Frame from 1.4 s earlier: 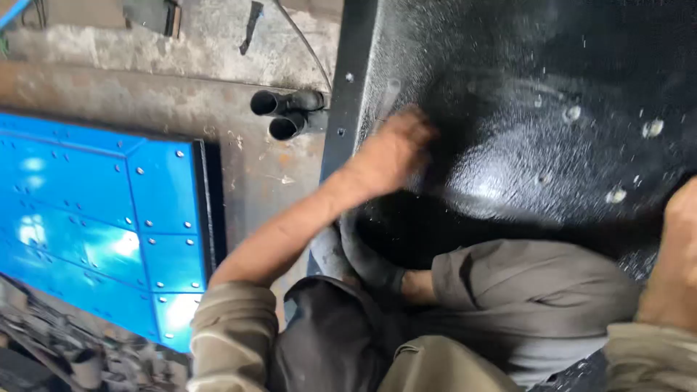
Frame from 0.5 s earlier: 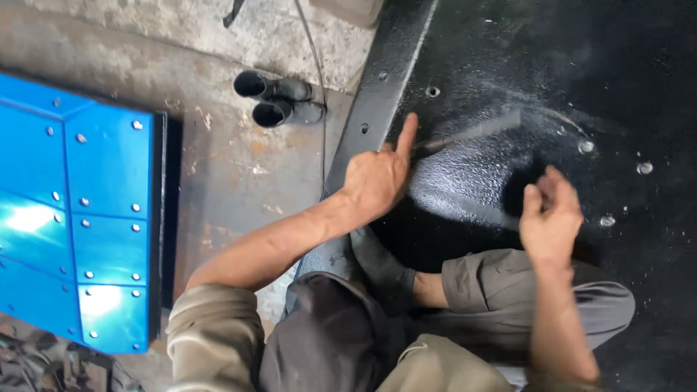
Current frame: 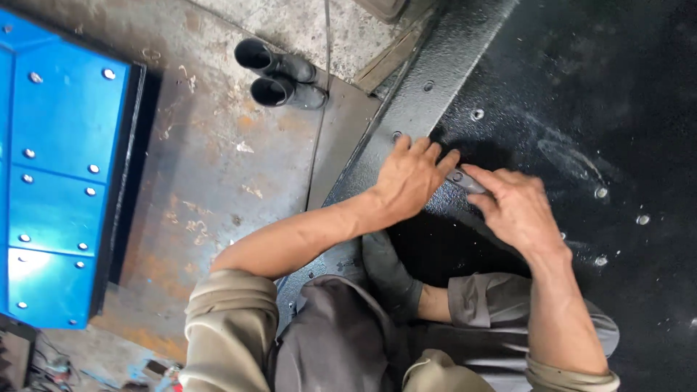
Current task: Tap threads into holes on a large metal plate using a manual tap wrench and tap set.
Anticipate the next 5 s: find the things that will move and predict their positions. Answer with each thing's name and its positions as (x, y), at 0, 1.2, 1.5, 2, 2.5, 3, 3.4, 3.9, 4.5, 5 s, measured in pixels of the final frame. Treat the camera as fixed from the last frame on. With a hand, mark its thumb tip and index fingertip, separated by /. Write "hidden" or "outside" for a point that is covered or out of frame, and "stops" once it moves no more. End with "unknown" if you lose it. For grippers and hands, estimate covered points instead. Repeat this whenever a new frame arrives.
steel tap wrench: (457, 176) (456, 171) (463, 176) (455, 175) (446, 145) (396, 60) (409, 59) (405, 78) (416, 61) (412, 78)
left hand: (434, 177)/(460, 148) (434, 175)/(466, 138) (447, 189)/(473, 142) (442, 198)/(480, 147) (440, 150)/(442, 140) (404, 74)/(399, 66) (414, 70)/(410, 59) (406, 83)/(407, 69) (407, 93)/(417, 50) (418, 55)/(402, 62)
right hand: (467, 198)/(468, 168) (458, 184)/(459, 153) (464, 188)/(460, 170) (468, 180)/(464, 166) (540, 175)/(568, 161) (532, 175)/(564, 162) (532, 173)/(566, 161) (531, 175)/(566, 163) (446, 87)/(446, 68) (418, 124)/(426, 98)

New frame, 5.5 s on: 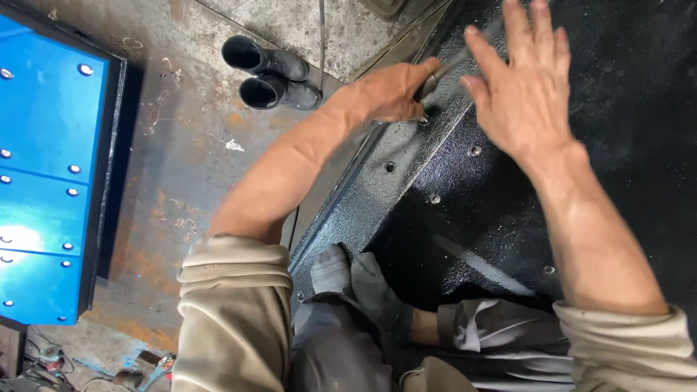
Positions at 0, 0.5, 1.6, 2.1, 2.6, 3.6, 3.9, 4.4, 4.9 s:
steel tap wrench: (425, 86) (422, 110) (412, 90) (402, 92) (417, 93) (428, 111) (423, 103) (408, 96) (418, 106)
left hand: (423, 112)/(433, 71) (423, 103)/(442, 92) (418, 111)/(409, 77) (408, 109)/(413, 73) (413, 112)/(418, 88) (444, 95)/(432, 106) (437, 90)/(425, 101) (439, 100)/(414, 95) (428, 83)/(398, 71)
right hand: (472, 80)/(479, 33) (460, 146)/(471, 142) (534, 163)/(572, 148) (535, 162)/(573, 149) (534, 162)/(572, 148) (535, 161)/(573, 147) (537, 163)/(576, 148) (488, 61)/(500, 49) (482, 137)/(493, 145)

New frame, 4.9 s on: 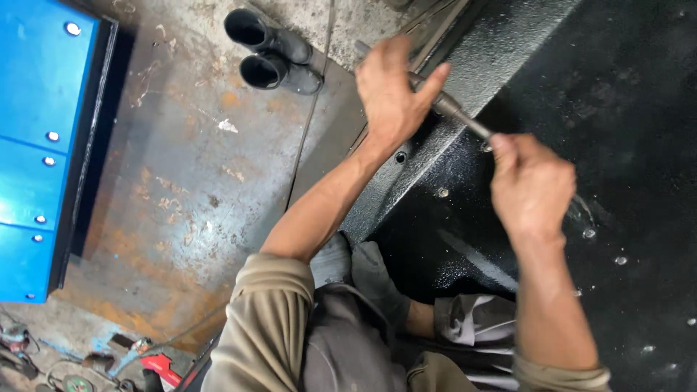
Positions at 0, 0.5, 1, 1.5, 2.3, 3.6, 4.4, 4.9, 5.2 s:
steel tap wrench: (437, 98) (431, 131) (430, 95) (425, 99) (418, 105) (409, 105) (426, 101) (396, 123) (428, 107)
gold and silver threading tap: (440, 108) (441, 106) (442, 104) (440, 109) (436, 116) hidden hidden (423, 117) (447, 98)
left hand: (450, 75)/(419, 62) (506, 30)/(468, 18) (429, 184)/(425, 171) (501, 55)/(490, 54) (543, 119)/(518, 113) (518, 83)/(504, 80) (545, 150)/(512, 141) (363, 115)/(360, 117) (519, 45)/(504, 36)
right hand: (500, 134)/(508, 143) (370, 185)/(375, 173) (584, 140)/(620, 129) (586, 139)/(625, 135) (586, 137)/(625, 132) (584, 134)/(623, 129) (588, 132)/(626, 127) (587, 134)/(624, 129) (593, 131)/(631, 125)

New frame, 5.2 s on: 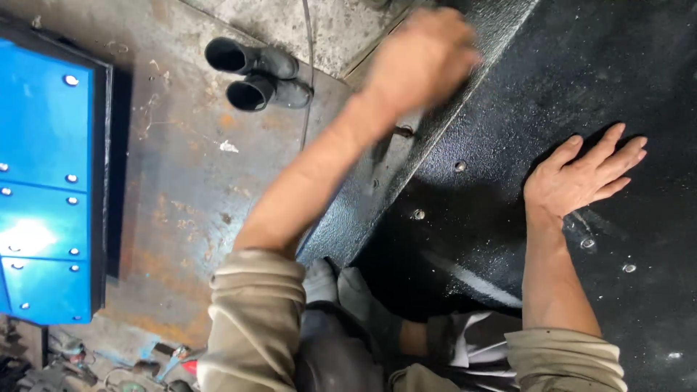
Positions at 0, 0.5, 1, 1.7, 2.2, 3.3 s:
steel tap wrench: (383, 142) hidden hidden (357, 125) (343, 109) (357, 119)
left hand: (466, 71)/(453, 61) (467, 100)/(449, 95) (456, 149)/(437, 125) (413, 151)/(404, 112) (396, 134)/(377, 75) (385, 144)/(376, 102)

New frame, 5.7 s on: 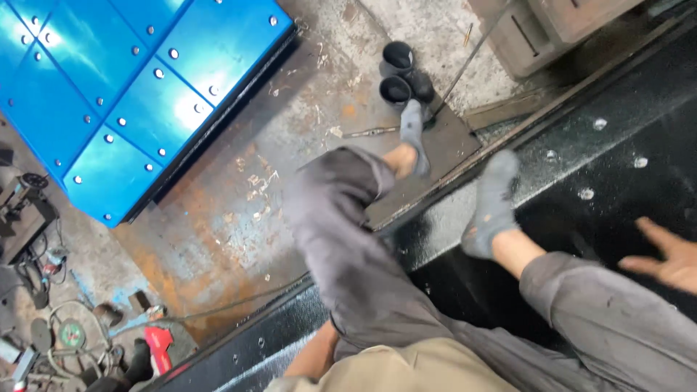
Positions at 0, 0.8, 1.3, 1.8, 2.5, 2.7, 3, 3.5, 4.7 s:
steel tap wrench: (379, 131) (379, 131) (379, 131) (379, 131) (350, 104) (370, 33) outside outside outside
gold and silver threading tap: (469, 33) (469, 33) (469, 33) (469, 33) (432, 33) outside outside outside outside

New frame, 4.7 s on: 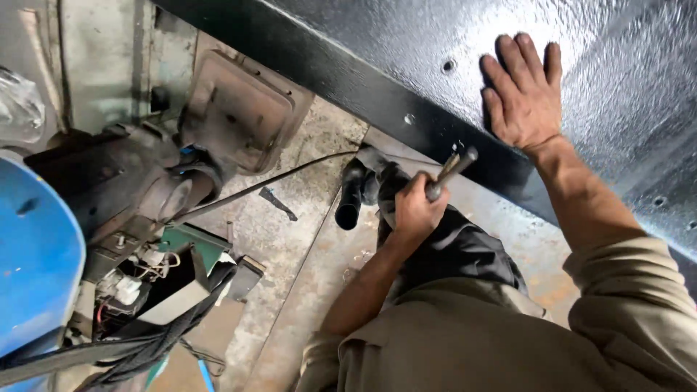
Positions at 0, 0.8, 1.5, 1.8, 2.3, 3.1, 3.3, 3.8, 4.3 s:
steel tap wrench: (436, 188) (449, 177) (465, 191) (452, 183) (432, 176) (475, 188) (460, 184) (444, 182) (459, 187)
gold and silver threading tap: (449, 166) (552, 179) (572, 181) (578, 185) (557, 166) (617, 169) (607, 159) (613, 163) (620, 167)
left hand: (445, 186)/(432, 184) (459, 167)/(447, 173) (453, 179)/(458, 175) (444, 193)/(431, 174) (443, 164)/(433, 161) (470, 162)/(474, 161) (443, 184)/(432, 170) (443, 179)/(445, 173) (437, 188)/(411, 157)
right hand: (486, 95)/(486, 64) (523, 79)/(528, 53) (474, 209)/(481, 198) (462, 204)/(467, 198) (529, 188)/(541, 166) (487, 207)/(497, 206) (473, 209)/(482, 213) (515, 179)/(535, 144) (479, 204)/(483, 198)

